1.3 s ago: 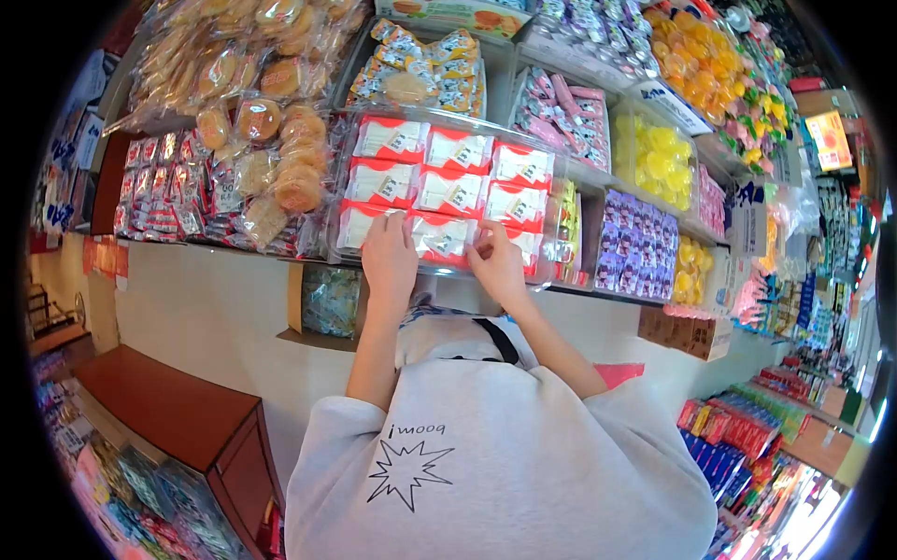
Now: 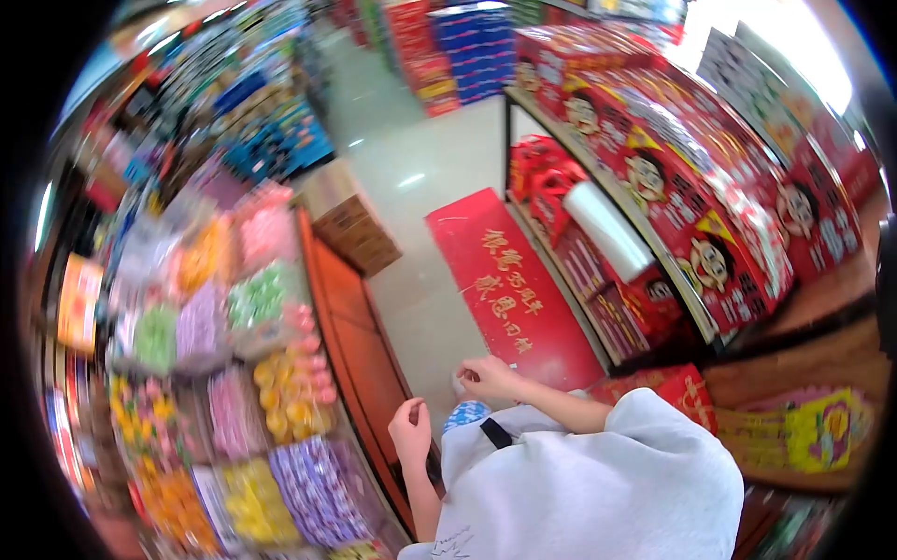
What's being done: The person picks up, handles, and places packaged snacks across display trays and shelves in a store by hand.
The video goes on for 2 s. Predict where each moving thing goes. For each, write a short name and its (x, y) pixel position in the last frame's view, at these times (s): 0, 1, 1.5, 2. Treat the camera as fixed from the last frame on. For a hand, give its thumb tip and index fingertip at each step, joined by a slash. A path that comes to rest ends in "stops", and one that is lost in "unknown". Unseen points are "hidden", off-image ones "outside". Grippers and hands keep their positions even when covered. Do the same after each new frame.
left hand: (420, 406)/(420, 402) (638, 192)/(638, 189) (707, 181)/(710, 178) (699, 172)/(702, 169)
right hand: (464, 380)/(462, 375) (679, 203)/(682, 202) (740, 172)/(745, 172) (741, 179)/(745, 181)

